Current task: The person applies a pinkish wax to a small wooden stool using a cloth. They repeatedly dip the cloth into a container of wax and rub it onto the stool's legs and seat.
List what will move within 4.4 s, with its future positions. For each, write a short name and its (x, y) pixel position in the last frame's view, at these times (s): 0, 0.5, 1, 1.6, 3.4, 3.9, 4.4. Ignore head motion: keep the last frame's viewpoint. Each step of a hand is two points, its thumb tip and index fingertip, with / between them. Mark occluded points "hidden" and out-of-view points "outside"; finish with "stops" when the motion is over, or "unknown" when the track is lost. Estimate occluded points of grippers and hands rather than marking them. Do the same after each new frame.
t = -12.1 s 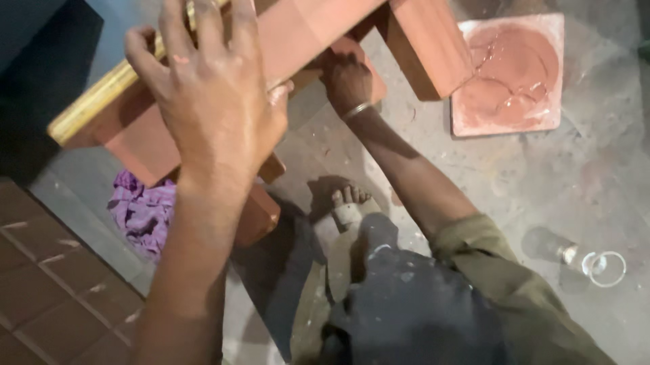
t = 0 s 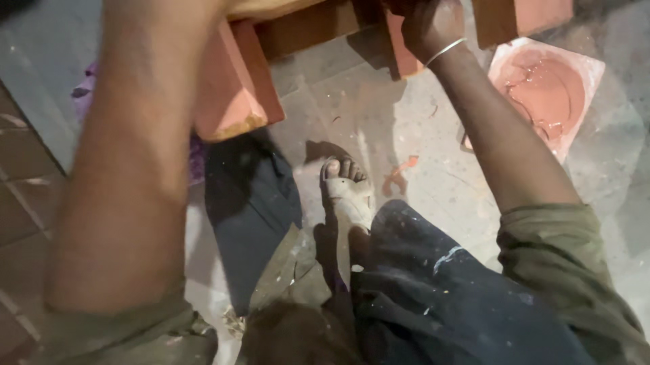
small pink-coated wooden stool: hidden hidden (331, 8) (351, 21) stops
flat metal scraper with pink wax: hidden (425, 82) (405, 133) (438, 135) outside outside outside
right hand: (412, 10)/(415, 14) (440, 96)/(428, 83) (417, 138)/(412, 111) (466, 150)/(447, 115) outside outside outside

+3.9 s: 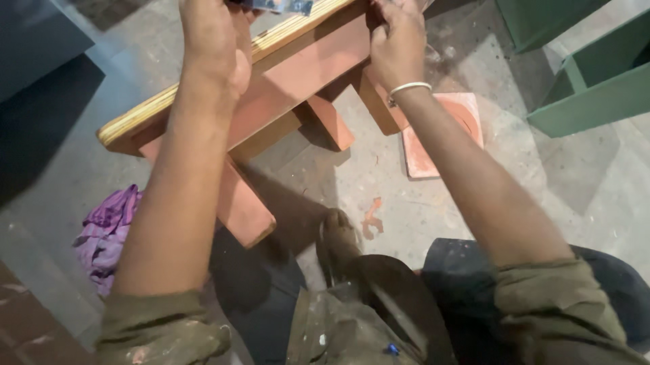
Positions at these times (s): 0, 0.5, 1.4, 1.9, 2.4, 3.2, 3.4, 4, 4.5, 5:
flat metal scraper with pink wax: (273, 18) outside (277, 110) (313, 156) outside (221, 4) (223, 2) (298, 186) (322, 201) (284, 156)
right hand: (383, 29)/(375, 4) (341, 52)/(336, 23) (343, 80)/(297, 40) (378, 164)/(332, 146) (355, 37)/(344, 17) (367, 33)/(359, 6) (292, 78)/(280, 37) (370, 149)/(286, 148) (384, 214)/(333, 162) (354, 173)/(314, 157)

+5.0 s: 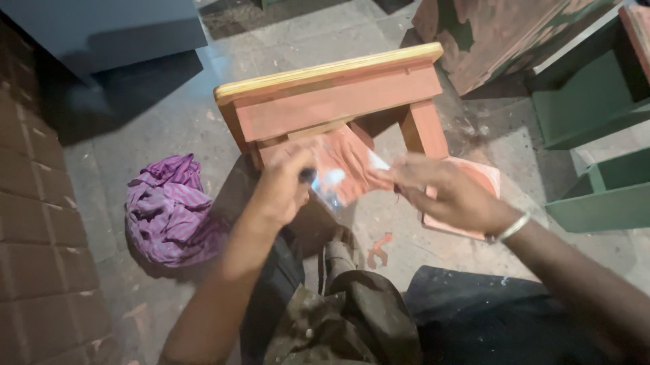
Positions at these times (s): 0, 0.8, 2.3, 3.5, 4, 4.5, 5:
flat metal scraper with pink wax: (345, 167) (264, 73) (357, 211) (252, 182) (244, 198) (253, 197) (242, 207)
left hand: (311, 154)/(320, 148) (231, 90)/(243, 70) (326, 211)/(352, 184) (229, 196)/(232, 167) (216, 209)/(226, 177) (222, 208)/(235, 175) (217, 217)/(228, 189)
right hand: (402, 192)/(374, 170) (339, 105)/(342, 83) (421, 210)/(372, 167) (334, 154)/(303, 137) (292, 123)/(246, 104) (288, 129)/(257, 109) (280, 133)/(254, 104)

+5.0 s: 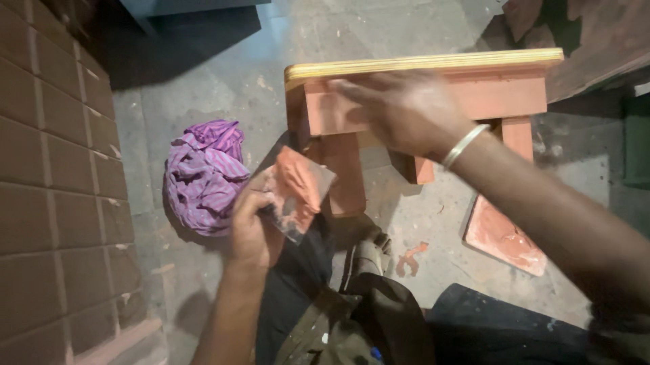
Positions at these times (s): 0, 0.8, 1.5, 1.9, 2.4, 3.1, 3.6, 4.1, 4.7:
flat metal scraper with pink wax: (298, 191) (406, 248) (344, 248) (313, 245) (316, 232) (337, 237) (420, 264) (446, 269) (443, 198)
left hand: (270, 196)/(287, 168) (375, 220)/(402, 202) (317, 232)/(342, 206) (289, 240)/(310, 217) (288, 218)/(311, 191) (309, 216)/(337, 193) (388, 236)/(415, 220) (420, 240)/(450, 229) (406, 184)/(422, 169)
right hand: (357, 119)/(336, 81) (460, 253)/(428, 206) (414, 228)/(392, 178) (359, 234)/(326, 193) (338, 140)/(317, 99) (539, 109)/(524, 78) (520, 236)/(509, 221) (535, 286)/(511, 231) (502, 283)/(473, 236)

